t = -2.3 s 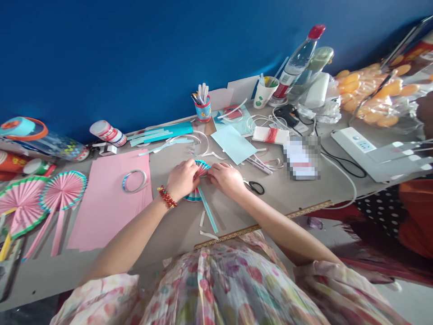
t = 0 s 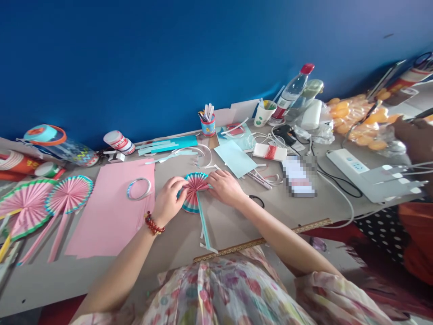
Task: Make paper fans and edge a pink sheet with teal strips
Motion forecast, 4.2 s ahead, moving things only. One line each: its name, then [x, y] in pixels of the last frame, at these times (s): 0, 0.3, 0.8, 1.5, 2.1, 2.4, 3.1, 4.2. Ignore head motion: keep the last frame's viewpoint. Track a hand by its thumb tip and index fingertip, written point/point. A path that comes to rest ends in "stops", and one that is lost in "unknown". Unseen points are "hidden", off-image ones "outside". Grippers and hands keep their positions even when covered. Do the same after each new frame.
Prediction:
pink pleated paper fan with teal edge and light blue handles: [196, 190] [194, 190] [191, 187] [189, 187] [187, 189] [187, 189] [192, 188] [190, 190]
left hand: [186, 187]/[190, 183] [181, 201]/[179, 206] [185, 207]/[180, 208] [180, 204]/[181, 207] [175, 215]/[175, 218] [169, 223]/[168, 229] [176, 190]/[177, 179] [187, 195]/[186, 192]
right hand: [210, 189]/[207, 184] [206, 188]/[204, 184] [200, 193]/[194, 188] [191, 189]/[188, 190] [190, 188]/[185, 188] [191, 189]/[185, 188] [208, 188]/[203, 174] [194, 195]/[196, 188]

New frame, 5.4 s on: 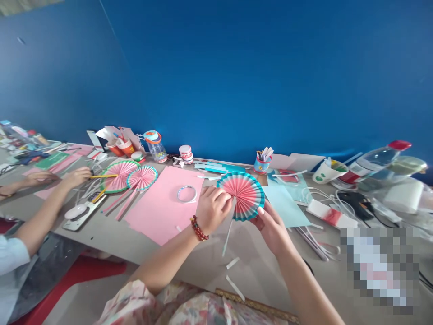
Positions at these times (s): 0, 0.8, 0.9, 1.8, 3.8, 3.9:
pink pleated paper fan with teal edge and light blue handles: [239, 196] [245, 195] [246, 195] [254, 193] [256, 205] [257, 205]
left hand: [231, 198]/[230, 201] [238, 202]/[240, 203] [240, 203]/[241, 202] [229, 201]/[233, 198] [244, 222]/[239, 233] [244, 223]/[239, 233]
right hand: [258, 205]/[251, 196] [253, 206]/[254, 199] [251, 206]/[253, 199] [262, 205]/[264, 197] unknown

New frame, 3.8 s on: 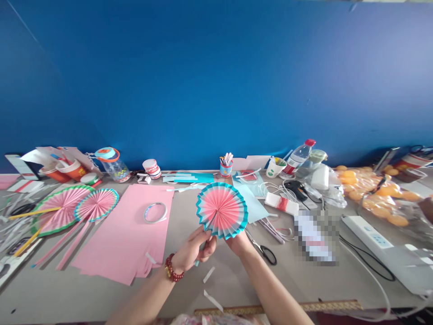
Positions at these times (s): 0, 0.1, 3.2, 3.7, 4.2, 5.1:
pink pleated paper fan with teal edge and light blue handles: [221, 210] [221, 210] [191, 220] [195, 221] [200, 221] [202, 235]

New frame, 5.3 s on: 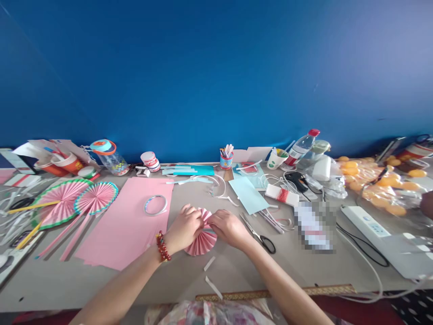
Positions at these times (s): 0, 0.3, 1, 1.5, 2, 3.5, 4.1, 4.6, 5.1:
left hand: [204, 226]/[201, 230] [201, 227]/[201, 229] [204, 225]/[203, 228] [205, 215]/[210, 215] [203, 218]/[204, 221] [203, 220]/[200, 226] [195, 219]/[198, 226] [193, 223]/[195, 227] [195, 227]/[196, 228]
right hand: [213, 225]/[210, 227] [214, 238]/[211, 230] [213, 229]/[213, 232] [213, 223]/[213, 225] [216, 223]/[216, 228] [216, 225]/[217, 228] [215, 229]/[218, 230] [214, 231]/[214, 225] [204, 229]/[201, 226]

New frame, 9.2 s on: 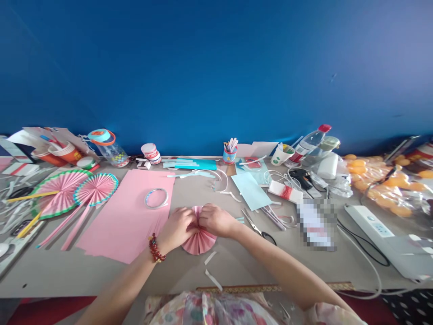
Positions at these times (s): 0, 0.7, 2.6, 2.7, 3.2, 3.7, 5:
pink pleated paper fan with teal edge and light blue handles: [199, 230] [199, 229] [208, 196] [207, 195] [213, 197] [215, 196] [208, 200]
left hand: [197, 226]/[195, 227] [198, 228]/[198, 227] [199, 208]/[195, 199] [197, 208]/[192, 198] [196, 207]/[198, 198] [213, 222]/[214, 221] [203, 213]/[202, 208]
right hand: [198, 223]/[201, 226] [209, 220]/[204, 217] [218, 229]/[216, 229] [220, 227]/[215, 221] [226, 206]/[225, 200] [229, 204]/[227, 201] [223, 206]/[220, 198]

